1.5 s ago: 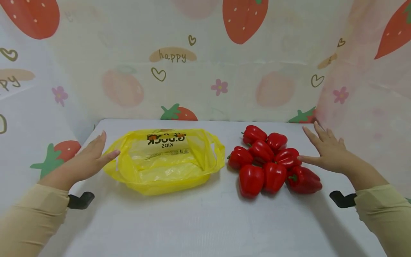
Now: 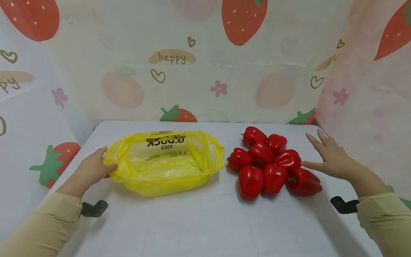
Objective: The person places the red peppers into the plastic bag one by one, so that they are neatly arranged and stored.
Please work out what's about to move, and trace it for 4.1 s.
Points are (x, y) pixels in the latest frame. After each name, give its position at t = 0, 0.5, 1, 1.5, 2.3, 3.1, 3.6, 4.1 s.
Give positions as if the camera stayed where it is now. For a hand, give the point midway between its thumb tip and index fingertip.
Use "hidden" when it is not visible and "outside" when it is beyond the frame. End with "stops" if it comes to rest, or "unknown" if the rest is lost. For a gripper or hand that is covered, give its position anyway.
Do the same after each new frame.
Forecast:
right hand: (294, 147) (293, 148) (297, 149) (298, 162) (297, 177) (294, 174) (293, 176) (291, 178)

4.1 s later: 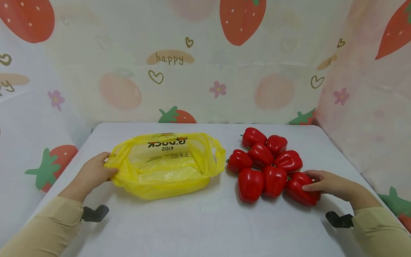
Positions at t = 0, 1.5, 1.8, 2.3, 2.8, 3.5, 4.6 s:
red bell pepper: (303, 189) (291, 162) (267, 153) (234, 140) (203, 137) (171, 141) (154, 154)
left hand: (121, 162) (124, 162) (124, 162) (125, 163) (126, 164) stops
right hand: (291, 179) (279, 154) (260, 146) (227, 134) (198, 132) (169, 135) (153, 146)

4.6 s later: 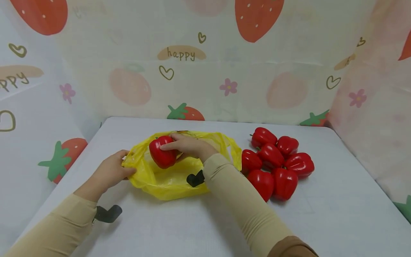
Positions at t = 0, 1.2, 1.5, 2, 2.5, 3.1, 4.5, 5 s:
red bell pepper: (164, 152) (161, 158) stops
right hand: (163, 144) (164, 150) (163, 152) (164, 151) (168, 151) (174, 147) (208, 122) (235, 118)

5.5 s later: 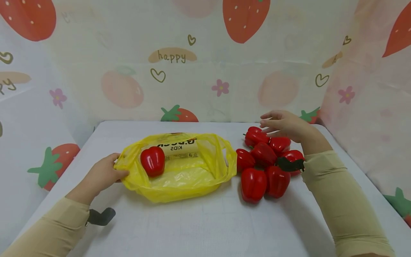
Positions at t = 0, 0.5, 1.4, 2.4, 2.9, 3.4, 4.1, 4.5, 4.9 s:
right hand: (255, 122) (277, 131) (297, 158) (289, 160) (290, 158) (290, 156) (288, 160) (286, 160) (284, 160)

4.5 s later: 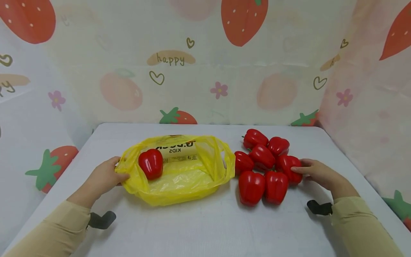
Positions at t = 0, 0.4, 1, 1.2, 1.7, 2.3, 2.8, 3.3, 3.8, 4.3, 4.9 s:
red bell pepper: (289, 170) (290, 170) (291, 169) (294, 166) (297, 156) (283, 143) (255, 137) (227, 136) (195, 141) (176, 145) (174, 152)
right hand: (285, 162) (283, 162) (284, 161) (287, 158) (290, 150) (277, 137) (251, 131) (224, 132) (194, 136) (176, 140) (173, 146)

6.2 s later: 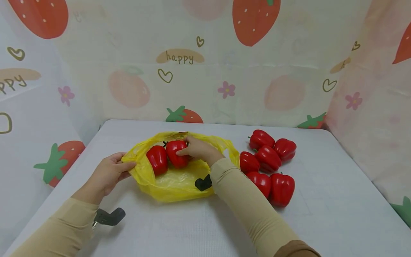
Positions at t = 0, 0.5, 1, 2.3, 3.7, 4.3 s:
right hand: (179, 147) (179, 147) (182, 149) (207, 127) (267, 130) (283, 143)

